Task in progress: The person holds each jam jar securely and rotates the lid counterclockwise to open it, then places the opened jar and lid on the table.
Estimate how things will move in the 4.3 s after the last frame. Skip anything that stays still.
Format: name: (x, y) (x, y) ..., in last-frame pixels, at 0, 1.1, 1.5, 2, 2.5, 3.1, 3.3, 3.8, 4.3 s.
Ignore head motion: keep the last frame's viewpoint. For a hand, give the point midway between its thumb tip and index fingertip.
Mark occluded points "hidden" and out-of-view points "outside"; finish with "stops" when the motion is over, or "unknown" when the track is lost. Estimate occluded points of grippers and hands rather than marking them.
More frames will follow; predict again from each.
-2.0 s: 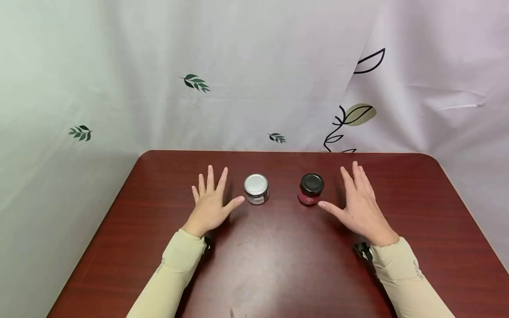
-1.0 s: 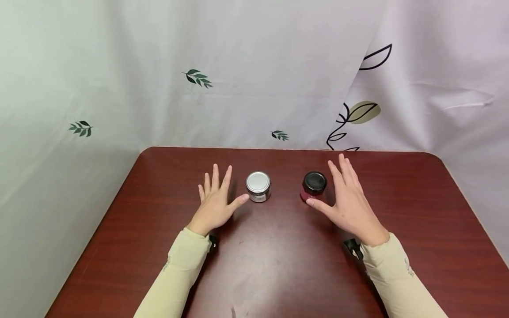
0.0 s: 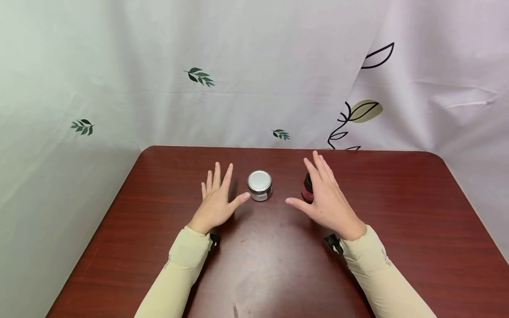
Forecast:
left hand: (236, 179) (243, 182) (248, 184) (249, 184) (250, 183) (253, 185) stops
right hand: (294, 180) (270, 181) (263, 180) (257, 179) (253, 179) stops

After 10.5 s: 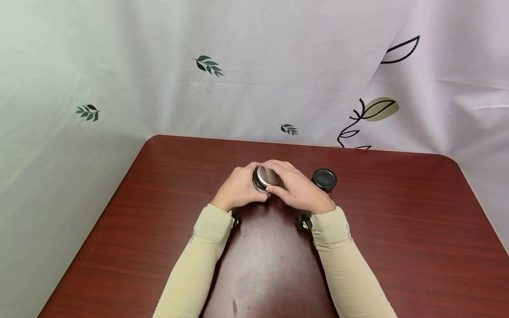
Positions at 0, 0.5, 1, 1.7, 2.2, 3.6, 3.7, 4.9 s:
glass jar of dark jam: (262, 181) (263, 181) (262, 181) (260, 179) (258, 178) (254, 176) (254, 176) (251, 179)
left hand: (262, 182) (262, 182) (260, 180) (259, 179) (258, 179) (252, 177) (251, 177) (248, 179)
right hand: (261, 177) (262, 176) (264, 172) (265, 169) (267, 170) (271, 175) stops

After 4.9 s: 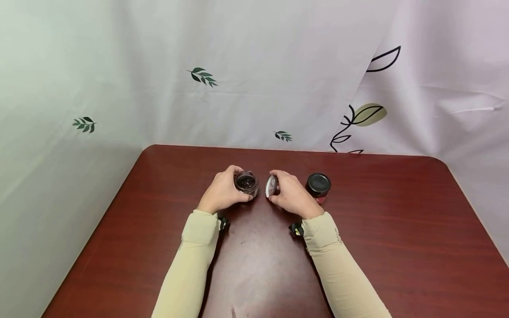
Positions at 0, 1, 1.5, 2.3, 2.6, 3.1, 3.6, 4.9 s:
right hand: (267, 184) (269, 187) (269, 190) stops

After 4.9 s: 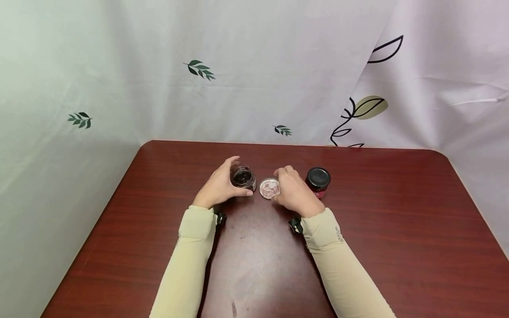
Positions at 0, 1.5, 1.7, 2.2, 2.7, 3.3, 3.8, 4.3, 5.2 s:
left hand: (241, 174) (242, 170) (241, 169) (245, 168) (259, 170) (279, 177) (290, 179) (298, 182) (305, 184)
right hand: (271, 189) (303, 174) (306, 174) (308, 176) stops

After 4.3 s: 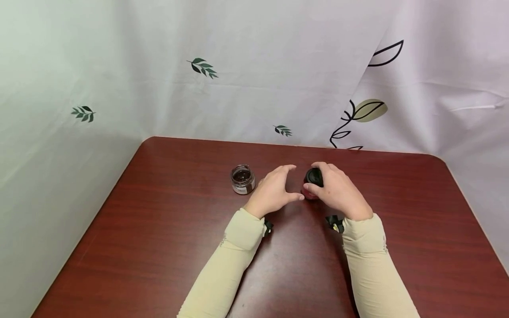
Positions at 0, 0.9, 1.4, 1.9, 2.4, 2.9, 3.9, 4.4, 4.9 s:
left hand: (297, 181) (304, 184) (305, 186) (308, 189) (310, 190) (310, 187) (309, 185) stops

